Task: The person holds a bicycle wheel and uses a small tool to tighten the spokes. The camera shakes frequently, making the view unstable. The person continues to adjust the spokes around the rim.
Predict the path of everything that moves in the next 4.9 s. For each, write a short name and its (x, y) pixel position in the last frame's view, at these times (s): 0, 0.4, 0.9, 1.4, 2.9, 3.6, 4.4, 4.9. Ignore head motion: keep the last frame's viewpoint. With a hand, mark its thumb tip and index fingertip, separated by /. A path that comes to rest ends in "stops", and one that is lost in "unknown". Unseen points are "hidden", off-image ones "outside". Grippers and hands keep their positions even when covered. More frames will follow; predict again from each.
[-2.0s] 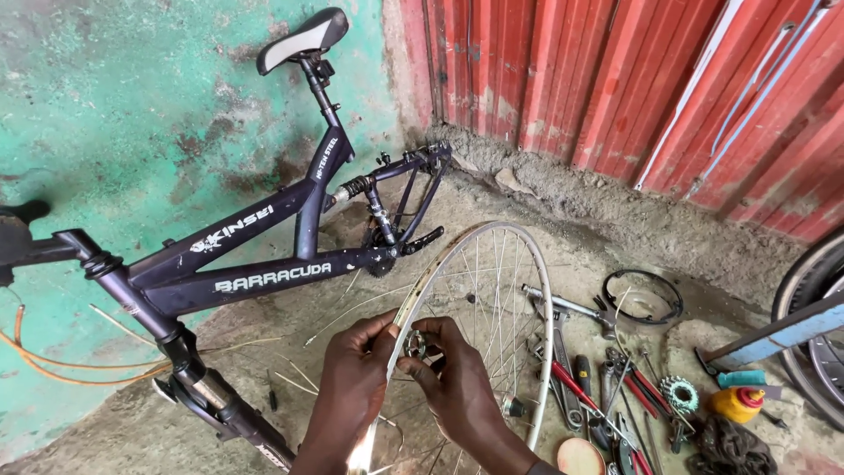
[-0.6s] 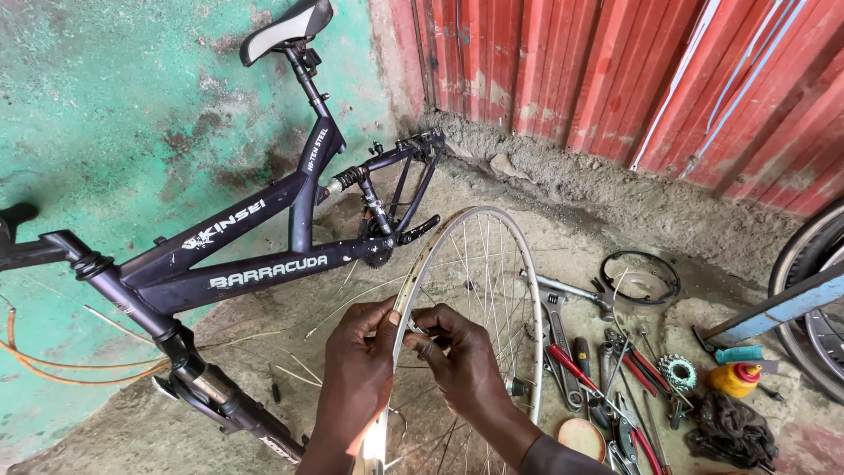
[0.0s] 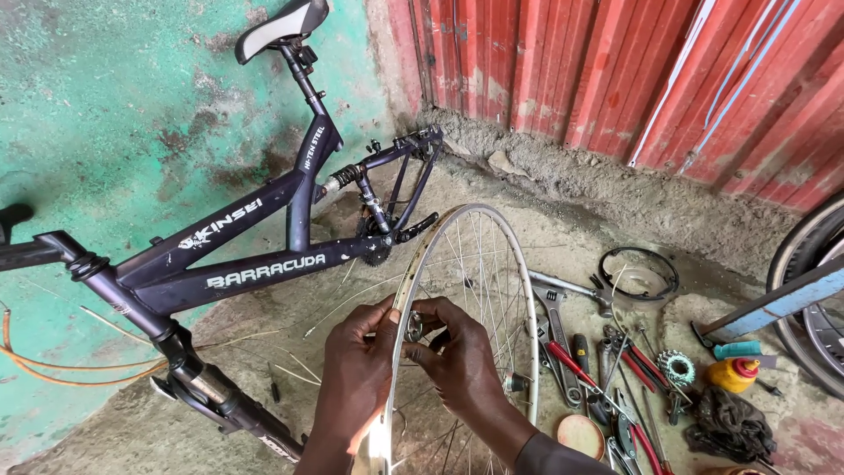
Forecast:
small round metal spoke wrench: (414, 326) (416, 324) (413, 326) (418, 317) (416, 341) (412, 330) (460, 298) (432, 315)
left hand: (397, 321)/(399, 299) (400, 321)/(401, 300) (396, 319)/(398, 297) (396, 317)/(402, 299) (404, 325)/(411, 301) (397, 321)/(404, 305) (395, 334)/(414, 315) (394, 323)/(403, 310)
right hand: (402, 351)/(409, 316) (416, 323)/(413, 316) (422, 324)/(412, 310) (410, 333)/(413, 306) (418, 324)/(419, 322) (416, 324)/(406, 329) (448, 306)/(458, 289) (419, 337)/(429, 300)

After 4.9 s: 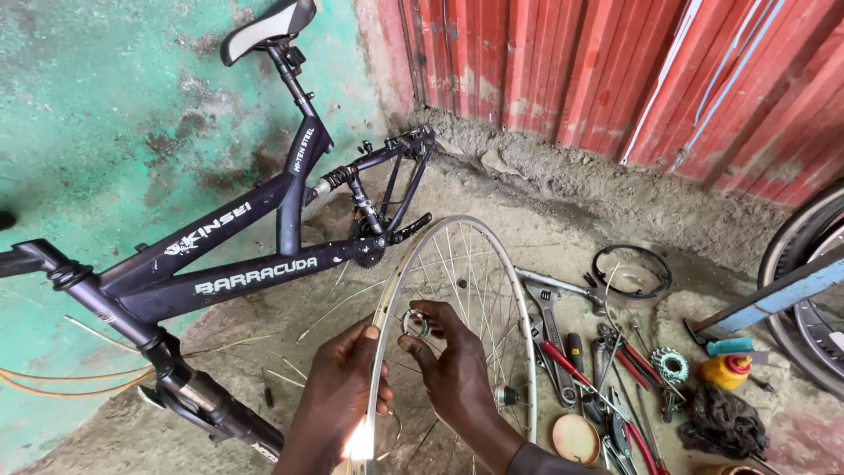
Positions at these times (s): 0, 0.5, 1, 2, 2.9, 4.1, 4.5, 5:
silver spoked bicycle wheel without tire: (454, 362) (446, 369) (449, 367) (447, 368) (438, 382) (341, 320) (420, 371) (415, 381)
small round metal spoke wrench: (415, 323) (402, 332) (400, 330) (400, 329) (400, 331) hidden (498, 291) (412, 355)
left hand: (376, 332)/(387, 318) (375, 328)/(392, 340) (373, 331)/(390, 338) (376, 331)/(392, 335) (377, 335)/(391, 325) (327, 335)/(339, 324) (405, 328)/(409, 307) (355, 352)/(369, 318)
right hand: (402, 346)/(413, 308) (388, 355)/(403, 319) (385, 353)/(403, 318) (384, 351)/(405, 320) (405, 341)/(403, 331) (461, 396)/(462, 382) (492, 294)/(501, 269) (404, 381)/(410, 339)

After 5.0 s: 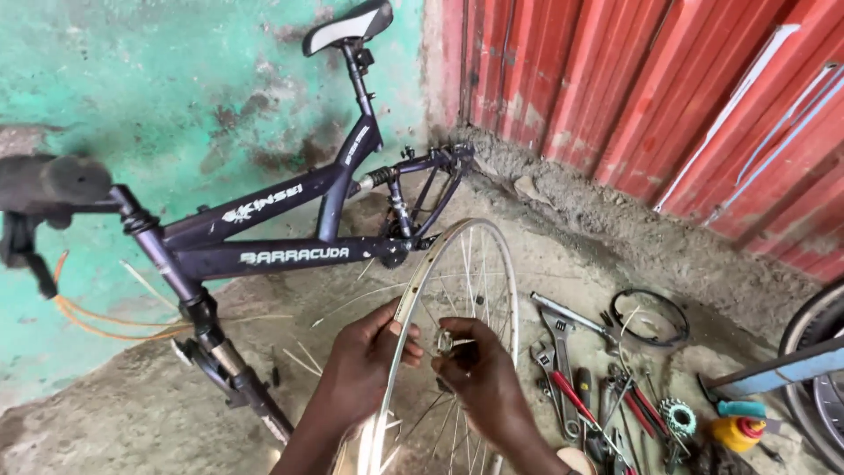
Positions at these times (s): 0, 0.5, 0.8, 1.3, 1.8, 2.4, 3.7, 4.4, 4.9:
small round metal spoke wrench: (444, 342) (424, 353) (415, 345) (410, 343) (407, 343) (414, 343) (418, 344) (419, 347) (425, 347)
left hand: (396, 330)/(409, 302) (396, 323)/(404, 304) (396, 327)/(402, 303) (393, 327)/(397, 308) (392, 326)/(399, 306) (397, 324)/(397, 307) (401, 327)/(409, 324) (405, 330)/(416, 326) (414, 331)/(422, 323)
right hand: (436, 364)/(443, 327) (411, 372)/(421, 341) (398, 374)/(418, 335) (395, 368)/(409, 327) (406, 356)/(404, 334) (426, 343)/(413, 335) (412, 358)/(409, 336) (403, 364)/(425, 321) (430, 345)/(418, 339)

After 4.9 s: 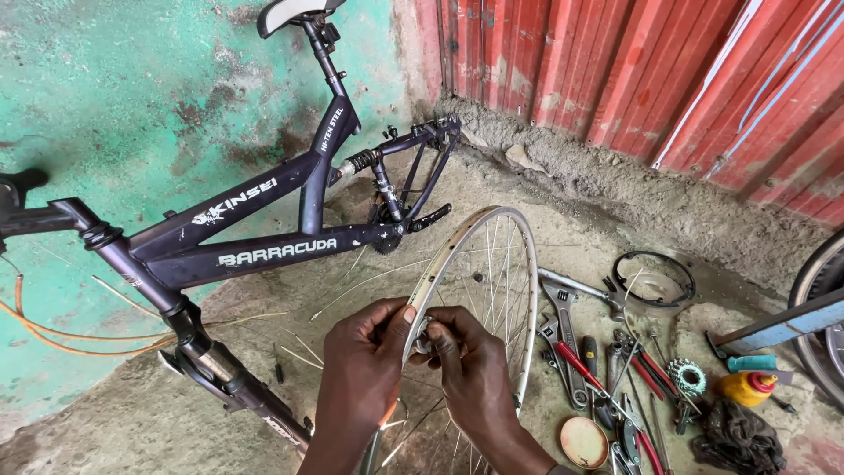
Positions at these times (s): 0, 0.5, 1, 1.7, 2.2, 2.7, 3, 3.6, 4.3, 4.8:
silver spoked bicycle wheel without tire: (459, 354) (462, 345) (456, 351) (462, 358) (462, 358) (463, 358) (461, 360) (465, 358) (463, 347) (468, 339)
small round metal spoke wrench: (425, 335) (470, 286) (420, 322) (424, 323) (424, 329) (425, 324) (431, 329) (431, 335) (431, 321) (444, 308)
left hand: (413, 320)/(421, 311) (412, 328)/(422, 302) (402, 314)/(422, 310) (409, 316)/(411, 292) (410, 314)/(407, 295) (406, 312)/(418, 312) (409, 313)/(413, 313) (415, 318)/(418, 312) stops
right hand: (430, 334)/(418, 328) (457, 299)/(477, 270) (421, 336)/(417, 313) (410, 341)/(420, 312) (434, 318)/(427, 323) (436, 321)/(427, 313) (449, 316)/(419, 328) (435, 321)/(421, 326) (434, 319)/(422, 316) (430, 321)/(433, 295)

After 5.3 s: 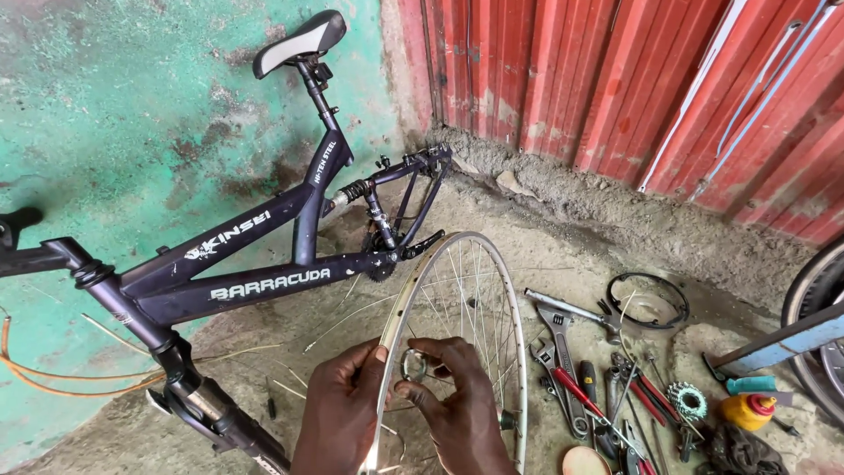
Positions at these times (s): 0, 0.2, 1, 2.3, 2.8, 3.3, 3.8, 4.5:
left hand: (384, 360)/(397, 345) (386, 357)/(398, 351) (390, 354)/(403, 354) (388, 346)/(409, 342) (388, 347)/(402, 349) (373, 343)/(400, 363) (394, 351)/(411, 361) (393, 349)/(401, 353)
right hand: (396, 387)/(407, 346) (391, 392)/(404, 351) (412, 373)/(404, 353) (406, 381)/(405, 347) (395, 391)/(405, 349) (400, 383)/(413, 337) (412, 364)/(413, 360) (419, 368)/(407, 365)

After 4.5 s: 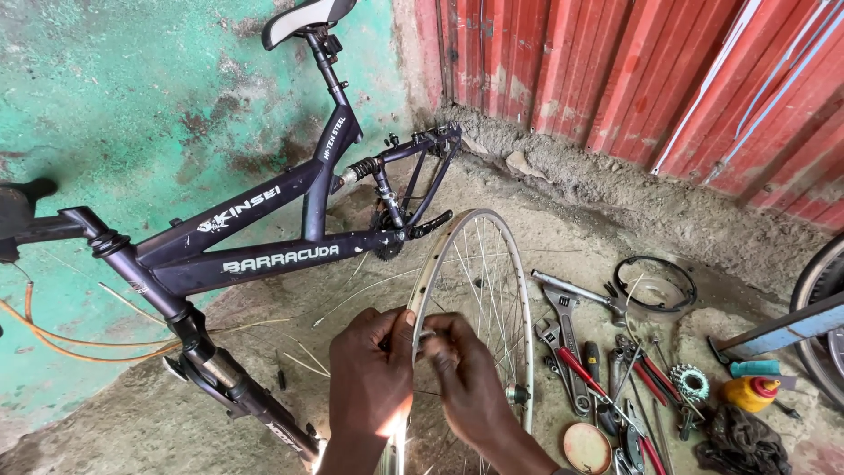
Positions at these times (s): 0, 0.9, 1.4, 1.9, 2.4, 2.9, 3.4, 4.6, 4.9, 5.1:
silver spoked bicycle wheel without tire: (466, 356) (466, 356) (482, 341) (472, 355) (476, 359) (475, 359) (476, 359) (477, 360) (471, 364) (468, 356)
small round metal spoke wrench: (429, 342) (425, 340) (485, 289) (441, 327) (434, 319) (432, 319) (439, 326) (443, 326) (441, 324) (469, 312)
left hand: (408, 322)/(416, 326) (413, 323)/(419, 313) (426, 341)/(439, 334) (403, 317)/(416, 314) (413, 321)/(425, 315) (414, 323)/(425, 318) (417, 323)/(427, 337) (421, 324)/(418, 319) (415, 325)/(426, 337) (401, 324)/(412, 312)
right hand: (434, 340)/(420, 338) (434, 339)/(414, 332) (474, 303)/(490, 277) (432, 350)/(437, 316) (427, 346)/(431, 307) (433, 333)/(429, 311) (449, 320)/(439, 312) (455, 319)/(442, 321) (431, 340)/(435, 308) (458, 321)/(466, 298)

